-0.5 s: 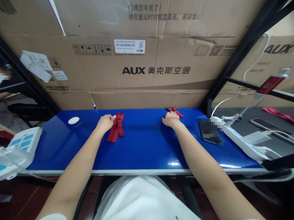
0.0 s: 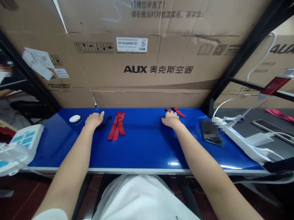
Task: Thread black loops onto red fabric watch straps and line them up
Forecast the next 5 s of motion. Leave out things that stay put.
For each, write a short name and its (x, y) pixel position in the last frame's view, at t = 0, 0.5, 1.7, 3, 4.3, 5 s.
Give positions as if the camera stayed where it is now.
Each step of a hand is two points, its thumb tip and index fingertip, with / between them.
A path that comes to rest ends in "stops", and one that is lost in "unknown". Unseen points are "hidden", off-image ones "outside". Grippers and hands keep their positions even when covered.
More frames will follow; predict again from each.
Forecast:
red fabric watch strap: (169, 111) (151, 121) (140, 128) (148, 113) (123, 123) (123, 123)
red fabric watch strap: (180, 112) (180, 112) (180, 112) (180, 112) (176, 110) (158, 121)
left hand: (104, 112)/(101, 119) (100, 120)/(97, 120) (142, 131)/(143, 127) (145, 131)/(143, 135) (110, 109)/(105, 116) (112, 115)/(111, 117)
right hand: (162, 118)/(166, 114) (154, 119)/(149, 116) (141, 128)/(144, 128) (150, 111)/(151, 111) (171, 116)/(177, 113) (164, 120)/(157, 113)

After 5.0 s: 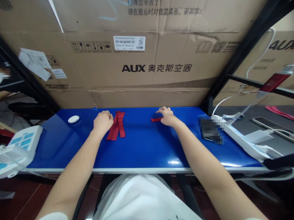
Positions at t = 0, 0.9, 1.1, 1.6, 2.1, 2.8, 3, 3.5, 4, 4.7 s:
red fabric watch strap: (158, 120) (139, 129) (140, 127) (142, 121) (150, 109) (148, 112) (161, 105) (148, 118) (150, 122) (152, 125)
left hand: (111, 115)/(110, 117) (144, 132)/(142, 129) (143, 131)/(142, 126) (140, 129)/(139, 125) (137, 122)/(138, 123) (144, 125)/(144, 127) (133, 120)/(132, 125) (114, 115)/(114, 114) (102, 117)/(101, 118) (114, 120)/(114, 118)
right hand: (164, 119)/(156, 113) (141, 127)/(144, 127) (143, 126)/(145, 126) (146, 120)/(148, 121) (156, 104)/(159, 106) (151, 105)/(154, 107) (168, 96)/(172, 101) (151, 109)/(155, 111) (163, 117)/(161, 116) (142, 128)/(142, 125)

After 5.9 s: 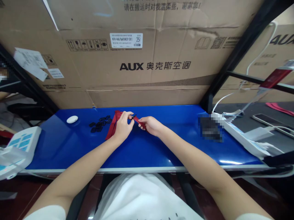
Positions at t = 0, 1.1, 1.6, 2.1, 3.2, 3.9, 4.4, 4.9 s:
red fabric watch strap: (141, 123) (146, 121) (139, 123) (140, 124) (137, 125) (136, 119) (136, 125) (136, 127)
black plastic strap loop: (134, 116) hidden hidden hidden hidden (140, 118) hidden hidden
black plastic strap loop: hidden (97, 127) (124, 120) (134, 124) (136, 125) (127, 120) hidden hidden
left hand: (131, 120)/(133, 114) (102, 125)/(96, 126) (123, 120)/(122, 118) (135, 125)/(136, 121) (138, 124)/(137, 121) (125, 121)/(125, 120) (134, 118)/(131, 120) (138, 122)/(136, 122)
right hand: (140, 121)/(139, 122) (141, 116)/(145, 119) (137, 121)/(139, 123) (137, 123)/(137, 123) (136, 124)/(139, 123) (148, 121)/(149, 119) (139, 122)/(140, 125) (138, 125)/(142, 127)

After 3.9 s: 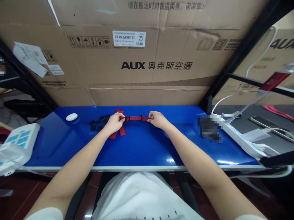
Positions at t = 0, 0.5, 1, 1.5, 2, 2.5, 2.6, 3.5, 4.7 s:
red fabric watch strap: (136, 119) (137, 124) (137, 126) (137, 124) (139, 122) (139, 122) (139, 122) (138, 120) (140, 121)
left hand: (125, 119)/(125, 119) (135, 117)/(131, 119) (139, 121)/(136, 121) (138, 121)/(136, 120) (139, 125)/(137, 119) (139, 122)/(136, 119) (139, 122)/(136, 119) (141, 124)/(141, 118) (138, 121)/(134, 119)
right hand: (149, 121)/(149, 118) (139, 121)/(140, 124) (139, 124)/(142, 127) (140, 122)/(142, 125) (140, 121)/(143, 123) (140, 121)/(142, 124) (140, 121)/(142, 124) (141, 121)/(143, 122) (139, 125)/(136, 119)

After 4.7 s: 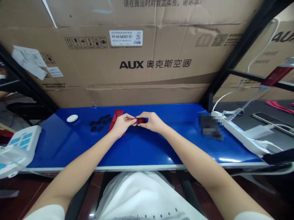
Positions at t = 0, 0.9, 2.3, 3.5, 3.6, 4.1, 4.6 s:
right hand: (139, 125)/(136, 119) (145, 121)/(146, 114) (145, 123)/(146, 115) unknown

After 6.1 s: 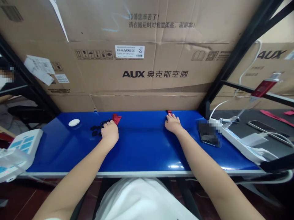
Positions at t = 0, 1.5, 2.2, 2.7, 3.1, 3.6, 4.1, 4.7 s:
red fabric watch strap: (115, 120) (154, 129) (152, 129) (150, 129) (153, 127) (155, 127) (151, 129) (142, 130)
black plastic strap loop: hidden (107, 121) (133, 123) (135, 127) hidden hidden hidden hidden
black plastic strap loop: hidden hidden hidden hidden (97, 127) (112, 120) (136, 128) (137, 127)
left hand: (114, 129)/(112, 125) (112, 118)/(109, 120) (134, 124)/(134, 123) (137, 128)/(136, 126) (99, 126)/(97, 125) (112, 121)/(112, 119) (136, 129)/(134, 126) (136, 130)/(136, 126)
right hand: (166, 121)/(166, 115) (144, 132)/(145, 129) (139, 125)/(139, 128) (135, 130)/(135, 126) (140, 124)/(142, 124) (141, 123)/(142, 124) (139, 127)/(139, 127) (140, 128)/(142, 129)

